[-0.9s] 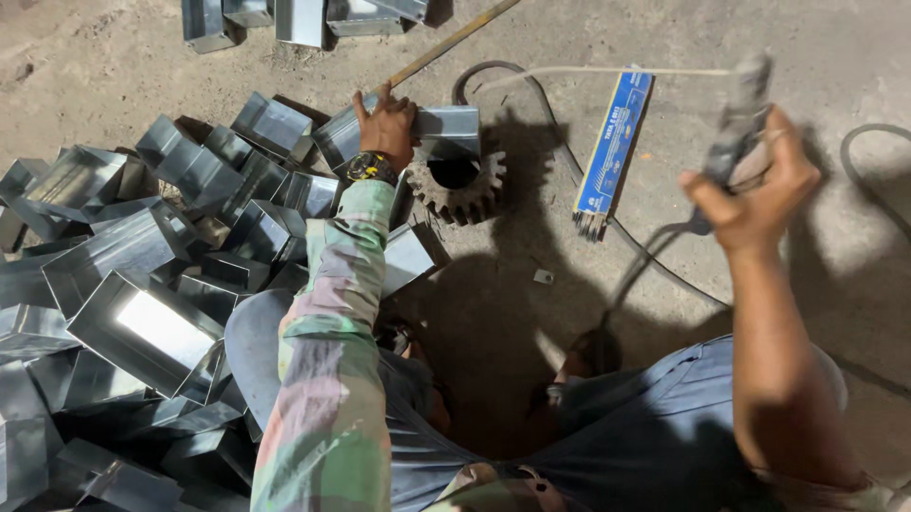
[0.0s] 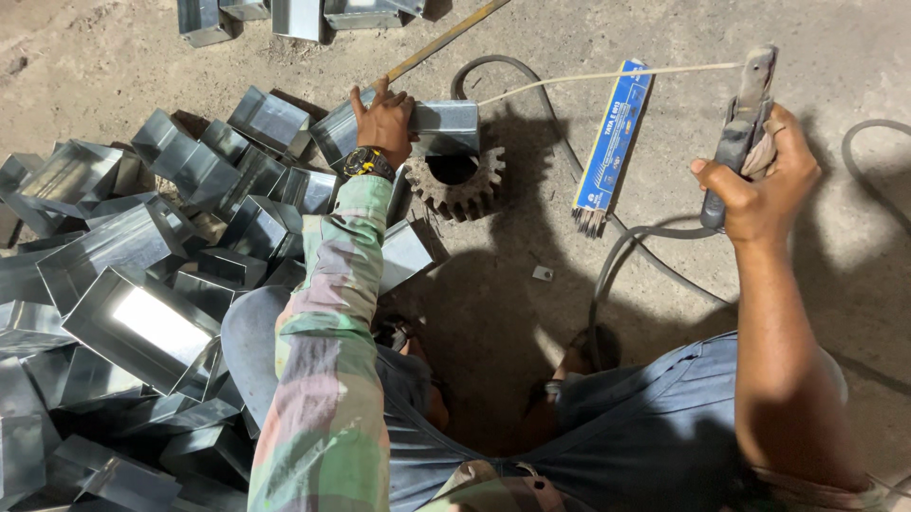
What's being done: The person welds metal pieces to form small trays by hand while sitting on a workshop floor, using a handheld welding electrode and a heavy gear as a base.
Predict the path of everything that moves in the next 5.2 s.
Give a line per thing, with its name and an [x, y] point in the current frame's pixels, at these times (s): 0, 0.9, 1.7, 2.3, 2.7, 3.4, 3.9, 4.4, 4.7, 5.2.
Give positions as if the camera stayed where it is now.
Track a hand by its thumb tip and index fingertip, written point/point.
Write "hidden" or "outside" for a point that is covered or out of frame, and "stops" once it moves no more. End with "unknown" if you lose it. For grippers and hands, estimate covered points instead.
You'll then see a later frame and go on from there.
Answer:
welding electrode holder with rod: [737, 138] [731, 138] [741, 139] [739, 138] [727, 156] [728, 138] [740, 139] [748, 136] [743, 136] [741, 140]
right hand: [709, 162]/[735, 120] [704, 162]/[731, 119] [713, 154]/[734, 136] [711, 152]/[732, 137] [716, 140]/[723, 143] [699, 168]/[729, 123] [728, 151]/[739, 118] [722, 148]/[740, 134] [718, 150]/[737, 141] [720, 152]/[732, 138]

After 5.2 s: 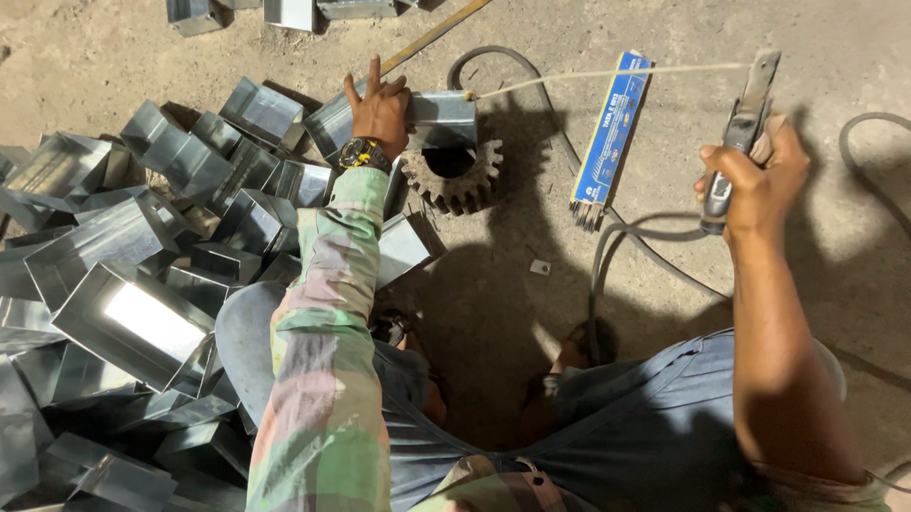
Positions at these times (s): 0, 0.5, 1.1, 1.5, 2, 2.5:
welding electrode holder with rod: [739, 137] [719, 151] [728, 143] [751, 138] [739, 136] [748, 140]
right hand: [717, 149]/[730, 134] [687, 177]/[723, 131] [702, 161]/[731, 130] [724, 156]/[745, 129] [715, 156]/[732, 128] [723, 150]/[744, 142]

